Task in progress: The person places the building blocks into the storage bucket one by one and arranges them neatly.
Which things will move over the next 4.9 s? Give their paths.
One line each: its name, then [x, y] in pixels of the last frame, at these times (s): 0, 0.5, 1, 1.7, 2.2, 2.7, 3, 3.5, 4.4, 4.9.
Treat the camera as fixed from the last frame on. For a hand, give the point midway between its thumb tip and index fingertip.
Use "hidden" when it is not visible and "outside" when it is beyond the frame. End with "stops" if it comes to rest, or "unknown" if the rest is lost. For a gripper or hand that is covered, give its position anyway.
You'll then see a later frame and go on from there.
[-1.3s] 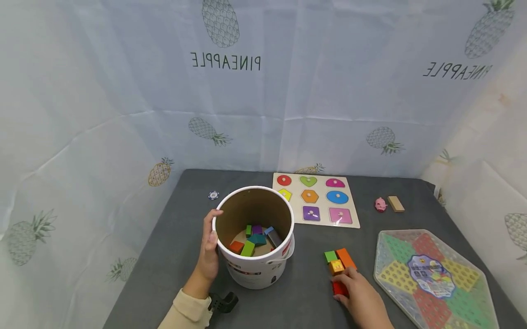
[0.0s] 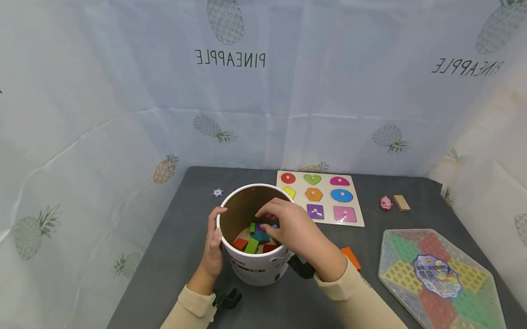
yellow block: [338, 267] [338, 267] [333, 265] [280, 210] [257, 250] hidden hidden hidden hidden hidden
green cube block: [331, 255] [331, 255] [331, 255] [331, 255] [331, 255] [331, 255] [330, 256] [323, 244] hidden hidden
right hand: [259, 227] [322, 243] [326, 269] [277, 221] [250, 235] [322, 229] [331, 257] [316, 245] [255, 231] [324, 232]

